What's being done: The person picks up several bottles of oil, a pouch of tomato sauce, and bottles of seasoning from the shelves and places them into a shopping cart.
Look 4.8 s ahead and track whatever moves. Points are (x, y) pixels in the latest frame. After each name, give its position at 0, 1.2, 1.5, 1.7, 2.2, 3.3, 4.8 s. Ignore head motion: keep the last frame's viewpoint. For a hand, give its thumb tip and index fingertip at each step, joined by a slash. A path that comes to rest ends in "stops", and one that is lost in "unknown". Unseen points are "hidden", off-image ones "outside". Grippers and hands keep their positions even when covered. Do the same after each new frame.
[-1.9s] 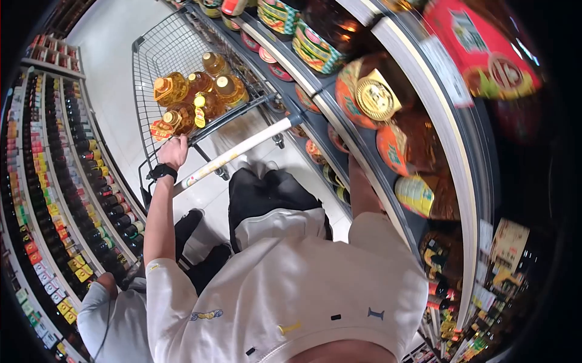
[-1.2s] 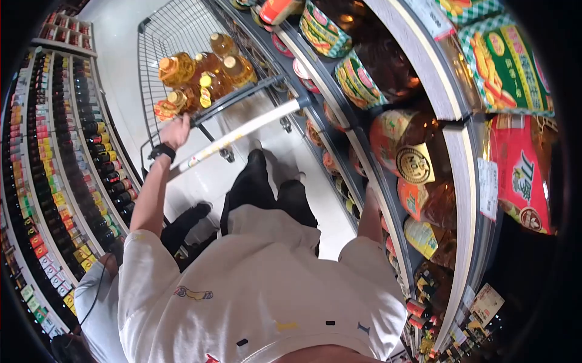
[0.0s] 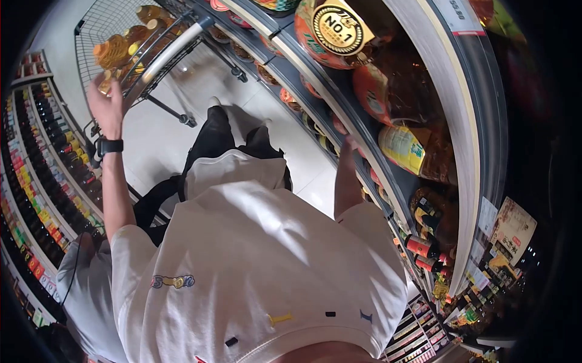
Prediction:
large amber oil jug with red label: hidden (348, 141) (348, 141) (345, 139) (329, 130) (143, 118) (82, 31)
left hand: (116, 78)/(105, 73) (343, 149)/(350, 131) (338, 150)/(350, 133) (335, 147)/(346, 133) (299, 133)/(304, 118) (167, 97)/(186, 105) (85, 39)/(91, 26)
right hand: (352, 133)/(362, 136) (329, 170)/(337, 158) (326, 163)/(330, 154) (329, 158)/(333, 152) (324, 162)/(325, 153) (21, 128)/(31, 143) (73, 38)/(78, 34)

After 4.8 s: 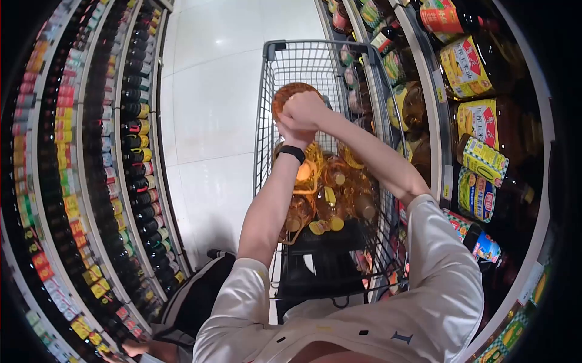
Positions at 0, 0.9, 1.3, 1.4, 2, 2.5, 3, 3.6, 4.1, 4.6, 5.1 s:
wire shopping cart: (323, 172) (279, 75) (256, 17) (253, 4) outside outside outside outside outside outside outside
large amber oil jug with red label: (296, 104) (253, 36) outside outside outside outside outside outside stops
left hand: (283, 110)/(303, 101) (218, 73)/(217, 89) (205, 28)/(207, 42) (203, 18)/(205, 31) outside outside outside outside outside outside outside
right hand: (287, 118)/(295, 118) (309, 113)/(304, 81) (319, 111)/(332, 104) (309, 76)/(329, 82) outside/(285, 3) outside outside outside outside outside outside

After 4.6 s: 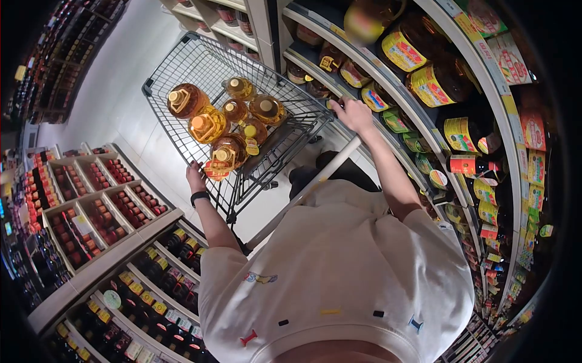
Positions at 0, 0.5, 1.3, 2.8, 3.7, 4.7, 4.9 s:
large golden oil jug with yellow cap and neck tag: hidden hidden (329, 52) (332, 55) (295, 38) (298, 36) (296, 55)
small dark bottle with orange cap: (331, 59) (331, 59) (331, 59) (322, 59) (311, 65) (312, 86) (314, 116)
left hand: (194, 162)/(195, 160) (196, 168)/(180, 176) (318, 54)/(317, 54) (318, 52)/(322, 57) (302, 53)/(321, 50) (316, 78)/(325, 75) (321, 82)/(330, 80)
right hand: (334, 102)/(343, 103) (335, 71)/(344, 56) (352, 48)/(342, 42) (348, 43)/(344, 42) (313, 47)/(316, 46) (318, 58)/(327, 61) (323, 71)/(332, 75)

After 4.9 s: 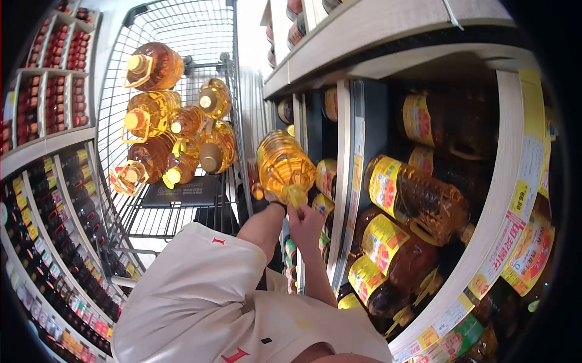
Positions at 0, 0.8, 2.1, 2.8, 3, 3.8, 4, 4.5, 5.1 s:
wire shopping cart: (175, 136) (175, 136) (175, 136) (175, 136) (175, 136) (179, 127) (175, 137) (191, 202) (206, 248)
large amber oil jug with red label: (154, 66) (154, 66) (154, 66) (154, 66) (154, 66) (151, 69) (147, 80) (148, 171) (172, 236)
large golden oil jug with yellow cap and neck tag: (286, 165) outside (152, 69) (175, 61) (176, 61) (199, 64) (195, 75) (198, 179) (221, 258)
small dark bottle with orange cap: (257, 180) (289, 255) (176, 93) (183, 88) (176, 89) (176, 101) (176, 114) (188, 199) (207, 254)
left hand: (292, 170)/(301, 174) (284, 268)/(297, 274) (176, 74)/(183, 69) (185, 81)/(191, 75) (181, 85)/(186, 82) (108, 177)/(109, 173) (111, 189)/(113, 185) (136, 222)/(129, 210) (155, 251)/(155, 246)
right hand: (292, 205)/(296, 214) (365, 326)/(365, 333) (184, 49)/(195, 51) (181, 44)/(193, 48) (182, 51)/(191, 48) (189, 272)/(198, 259) (198, 279)/(208, 266) (240, 286)/(246, 273) (255, 307)/(261, 299)

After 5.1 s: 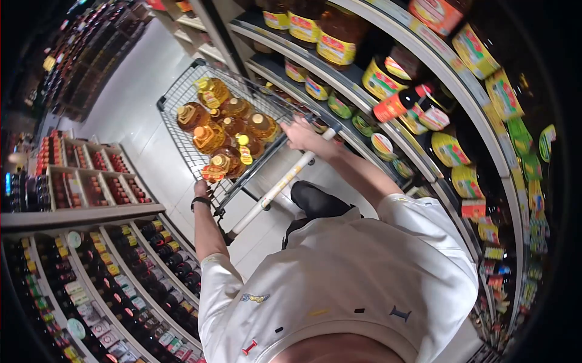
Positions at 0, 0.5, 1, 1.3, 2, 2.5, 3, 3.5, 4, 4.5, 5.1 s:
wire shopping cart: (229, 134) (256, 155) (278, 180) (296, 199) (327, 251) (349, 281) (378, 294) (395, 301) (412, 312) (424, 317) (441, 321)
large amber oil jug with red label: (191, 116) (220, 132) (251, 160) (275, 186) (316, 255) (351, 289) (381, 312) (401, 317) (421, 323) (434, 324) (449, 331)
large golden oil jug with yellow cap and neck tag: (212, 92) (248, 108) (285, 134) (312, 165) (358, 239) (390, 273) (413, 300) (428, 305) (446, 311) (455, 313) (466, 321)
small dark bottle with orange cap: (216, 114) (251, 134) (289, 162) (313, 191) (355, 258) (385, 286) (406, 308) (421, 314) (438, 319) (448, 320) (459, 326)
left hand: (203, 177)/(204, 179) (226, 207)/(224, 206) (255, 235)/(248, 236) (274, 253)/(269, 252) (309, 299)/(303, 299) (337, 329)/(332, 324) (361, 337)/(360, 336) (378, 342)/(373, 342) (395, 349)/(390, 349) (407, 344)/(404, 344) (430, 346)/(423, 347)
right hand: (290, 143)/(284, 126) (324, 175)/(318, 164) (362, 212)/(356, 196) (376, 244)/(376, 221) (397, 295)/(403, 275) (420, 317)/(425, 303) (434, 324)/(437, 312) (445, 328)/(446, 319) (454, 332)/(455, 326) (460, 329)/(462, 322) (467, 332)/(468, 326)

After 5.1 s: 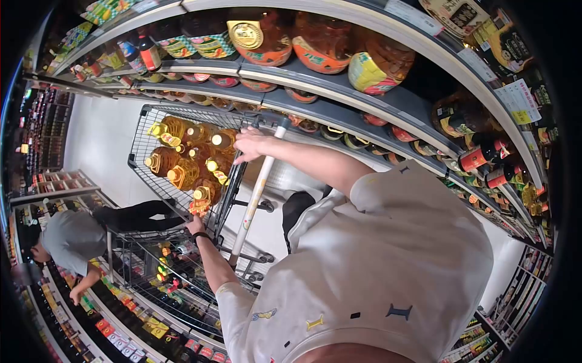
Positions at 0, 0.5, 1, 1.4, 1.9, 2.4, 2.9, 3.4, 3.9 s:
wire shopping cart: (195, 163) (249, 177) (300, 203) (341, 221) (392, 234) (424, 254) (445, 255) (459, 255) (467, 260)
large amber oil jug with red label: (161, 161) (210, 170) (261, 205) (314, 222) (380, 237) (411, 261) (437, 265) (459, 260) (466, 270)
large golden oil jug with yellow cap and neck tag: (169, 131) (220, 135) (274, 166) (328, 184) (391, 201) (424, 232) (448, 237) (465, 234) (475, 246)
small dark bottle with orange cap: (183, 150) (234, 158) (287, 190) (335, 206) (391, 221) (423, 244) (444, 249) (461, 245) (469, 255)
left hand: (195, 211)/(191, 215) (236, 231)/(232, 233) (278, 247)/(267, 255) (317, 261)/(304, 269) (359, 275)/(353, 277) (398, 285)/(386, 290) (417, 289)/(407, 295) (434, 290)/(428, 294) (439, 289)/(432, 292)
right hand: (237, 165)/(241, 151) (301, 185)/(300, 170) (360, 210)/(357, 193) (396, 228)/(392, 211) (435, 243)/(433, 231) (460, 253)/(458, 242) (475, 260)/(474, 250) (482, 258)/(480, 251) (489, 256)/(488, 250)

